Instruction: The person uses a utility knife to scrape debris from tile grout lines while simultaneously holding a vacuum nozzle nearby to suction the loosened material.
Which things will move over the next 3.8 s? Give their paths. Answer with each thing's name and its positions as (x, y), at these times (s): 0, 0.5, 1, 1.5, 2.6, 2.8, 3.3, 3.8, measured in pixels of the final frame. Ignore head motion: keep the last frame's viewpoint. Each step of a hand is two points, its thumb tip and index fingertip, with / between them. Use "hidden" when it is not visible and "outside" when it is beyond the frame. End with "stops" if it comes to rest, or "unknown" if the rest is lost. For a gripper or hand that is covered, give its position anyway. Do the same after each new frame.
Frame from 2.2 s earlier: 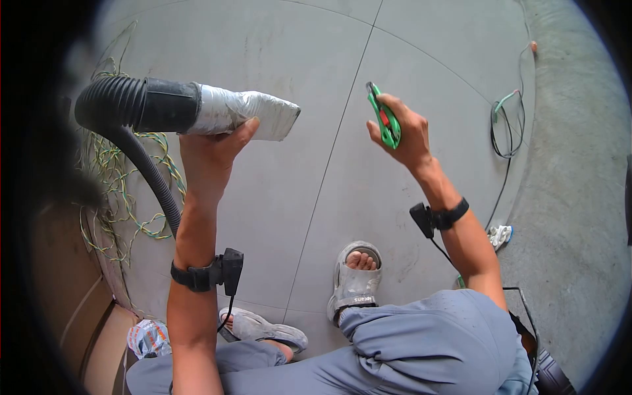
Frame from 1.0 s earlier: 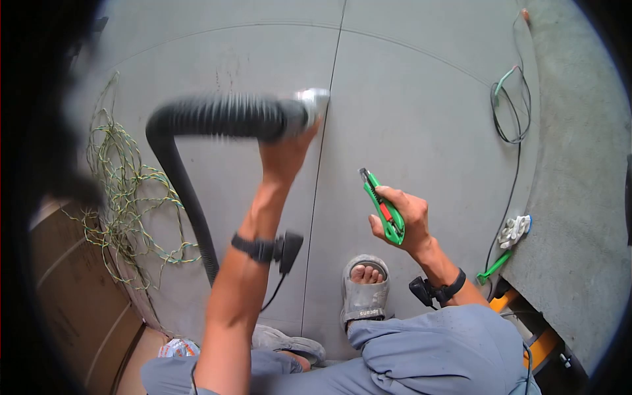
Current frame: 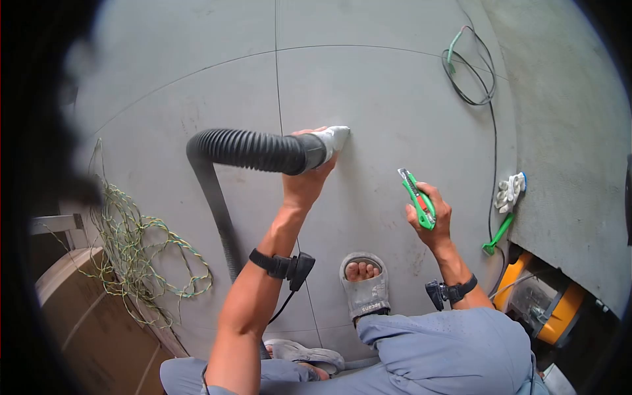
vacuum hose with taped nozzle: (318, 148) (301, 139) (250, 195) (367, 212) (384, 112) (382, 99) (365, 63) (395, 39)
green utility knife: (418, 199) (448, 281) (433, 326) (450, 331) (462, 303) (473, 260) (476, 183) (474, 178)
left hand: (334, 149)/(317, 133) (339, 157)/(329, 144) (286, 211)/(281, 200) (390, 230)/(386, 220) (411, 129)/(399, 114) (412, 115)/(399, 100) (400, 76)/(383, 67) (426, 56)/(409, 45)
right hand: (409, 206)/(419, 185) (438, 284)/(456, 270) (424, 327)/(440, 317) (443, 331)/(458, 322) (456, 304)/(468, 295) (465, 260)/(478, 252) (456, 188)/(480, 180) (455, 187)/(478, 177)

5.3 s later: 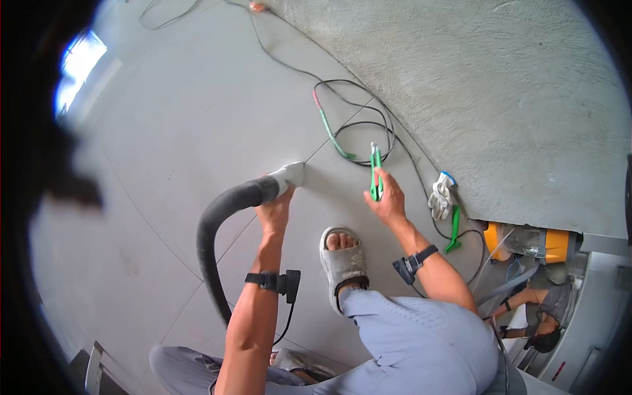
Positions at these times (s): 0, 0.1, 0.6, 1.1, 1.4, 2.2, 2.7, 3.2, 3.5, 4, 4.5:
vacuum hose with taped nozzle: (275, 184) (261, 189) (151, 218) (291, 135) (352, 97) (339, 96) (283, 110) (274, 117) (273, 114) (240, 129) (244, 131)
green utility knife: (376, 172) (392, 158) (272, 234) (375, 189) (387, 159) (390, 109) (349, 130) (358, 110) (375, 100) (359, 128) (362, 121)
coiled black cable with green end: (357, 124) (357, 124) (298, 180) (266, 222) stops
left hand: (295, 185)/(282, 177) (280, 187)/(267, 180) (186, 198)/(169, 192) (312, 138)/(293, 124) (362, 104)/(352, 90) (356, 101)/(347, 93) (308, 117)/(296, 106) (300, 119)/(286, 109) (303, 114)/(288, 104) (278, 128)/(261, 115) (284, 132)/(267, 120)
right hand: (368, 192)/(377, 169) (378, 172)/(391, 152) (282, 261)/(271, 237) (363, 210)/(377, 186) (375, 175)/(389, 158) (384, 121)/(391, 104) (342, 139)/(352, 129) (349, 111)/(359, 111) (367, 98)/(373, 91) (365, 125)/(362, 122) (367, 118)/(368, 112)

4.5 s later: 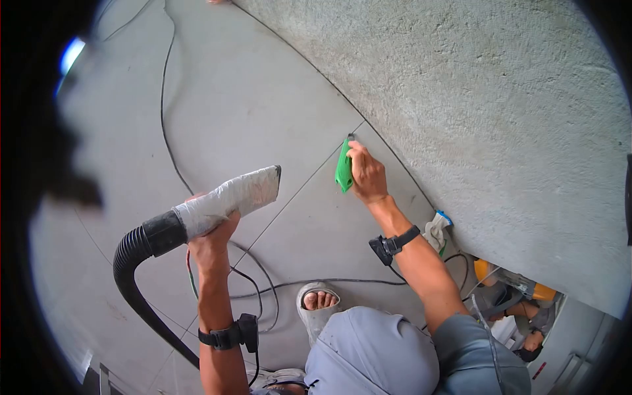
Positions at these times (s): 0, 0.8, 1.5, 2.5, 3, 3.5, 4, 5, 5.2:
vacuum hose with taped nozzle: (185, 222) (201, 206) (345, 128) (245, 237) (294, 191) (310, 169) (295, 179) (131, 255) (119, 273)
green utility knife: (345, 165) (354, 145) (387, 232) (360, 213) (362, 212) (381, 222) (380, 219) (294, 228) (266, 256)
left hand: (235, 214)/(212, 197) (252, 200)/(230, 183) (353, 136)/(344, 122) (261, 237)/(251, 224) (300, 199)/(291, 179) (315, 175)/(313, 157) (304, 186)/(302, 168) (180, 244)/(160, 224) (164, 263)/(142, 241)
right hand: (351, 159)/(353, 155) (358, 141)/(362, 134) (377, 226)/(389, 221) (349, 214)/(348, 202) (347, 215)/(351, 203) (368, 225)/(372, 214) (365, 223)/(369, 210) (285, 230)/(287, 218) (258, 263)/(255, 252)

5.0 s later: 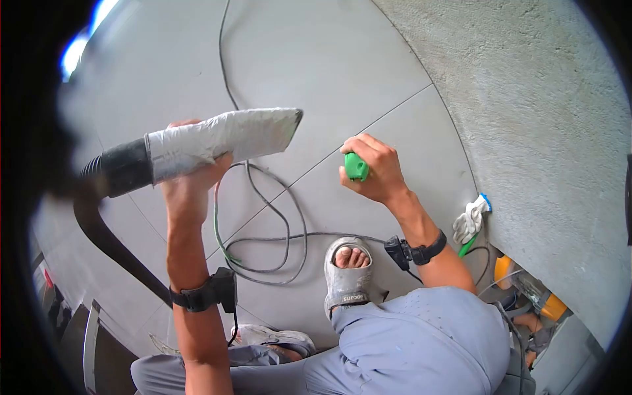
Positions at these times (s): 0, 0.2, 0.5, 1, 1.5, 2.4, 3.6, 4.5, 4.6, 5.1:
vacuum hose with taped nozzle: (155, 158) (133, 181) (124, 192) (124, 202) (123, 229) (129, 277) (182, 269) (202, 220) (179, 250) (142, 308)
green utility knife: (355, 166) (316, 192) (387, 122) (360, 157) (386, 148) (198, 273) (271, 289) (288, 289) (283, 279) (211, 251)
coiled black cable with green end: (261, 223) (261, 223) (261, 223) (261, 223) (346, 158) (351, 143) stops
left hand: (222, 154)/(204, 125) (194, 176)/(172, 147) (179, 192)/(158, 160) (172, 201)/(154, 178) (159, 227)/(142, 207) (158, 276)/(146, 262) (197, 271)/(185, 258) (218, 225)/(210, 220) (198, 253)/(186, 241) (160, 300)/(147, 291)
right hand: (344, 166)/(350, 154) (305, 199)/(305, 185) (380, 125)/(373, 121) (338, 174)/(345, 164) (368, 146)/(379, 154) (190, 281)/(196, 271) (279, 300)/(279, 284) (306, 297)/(301, 285) (300, 289)/(293, 275) (221, 246)/(205, 249)

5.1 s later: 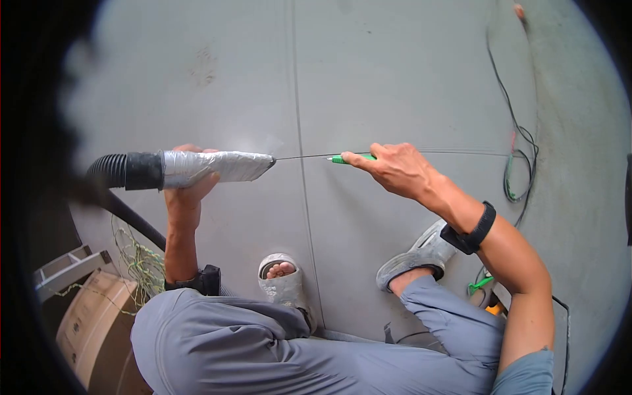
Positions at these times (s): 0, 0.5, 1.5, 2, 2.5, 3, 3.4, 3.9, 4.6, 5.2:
vacuum hose with taped nozzle: (167, 170) (164, 183) (174, 177) (174, 173) (323, 176) (137, 203) (167, 188) (146, 208) (126, 228) (126, 229)
green utility knife: (354, 159) (374, 143) (416, 147) (402, 146) (405, 159) (275, 166) (264, 156) (274, 152) (250, 146) (212, 156)
left hand: (215, 176)/(197, 151) (209, 188)/(193, 163) (220, 184)/(205, 159) (223, 180)/(206, 155) (320, 172)/(329, 148) (154, 192)/(142, 184) (178, 189)/(165, 176) (165, 200)/(151, 190) (149, 215)/(131, 205) (147, 216)/(129, 209)
right hand: (374, 161)/(348, 152) (396, 140)/(363, 143) (438, 149)/(403, 145) (428, 148)/(391, 144) (434, 168)/(395, 156) (313, 171)/(275, 166) (294, 155)/(262, 151) (292, 158)/(267, 143) (256, 151)/(253, 142) (214, 160)/(217, 151)

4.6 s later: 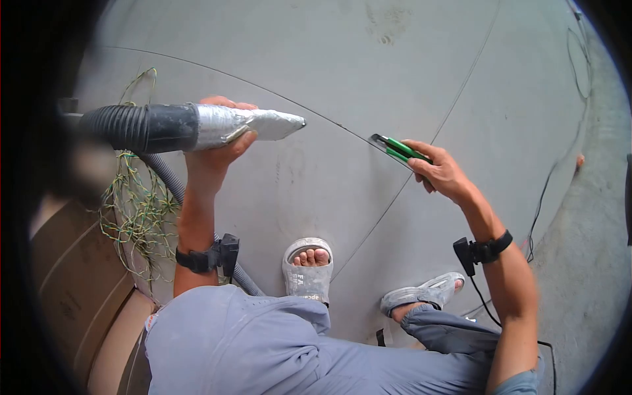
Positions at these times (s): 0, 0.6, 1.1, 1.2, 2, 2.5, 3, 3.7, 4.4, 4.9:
vacuum hose with taped nozzle: (199, 126) (199, 128) (189, 129) (185, 126) (214, 115) (223, 85) (305, 120) (360, 157) (154, 87) (80, 84)
green utility knife: (401, 150) (363, 129) (391, 140) (385, 140) (420, 174) (338, 120) (451, 196) (485, 222) (392, 175) outside
left hand: (252, 134)/(233, 104) (249, 134)/(228, 106) (237, 133)/(216, 107) (235, 131)/(214, 105) (261, 123)/(243, 98) (262, 92)/(243, 74) (340, 136)/(327, 112) (388, 162)/(380, 138) (183, 77)/(173, 75) (98, 66)/(95, 69)
right hand: (410, 161)/(400, 147) (371, 138)/(364, 127) (401, 139)/(386, 138) (396, 142)/(384, 141) (444, 190)/(425, 170) (370, 135)/(339, 116) (469, 208)/(453, 192) (492, 238)/(490, 220) (426, 194)/(401, 171) outside

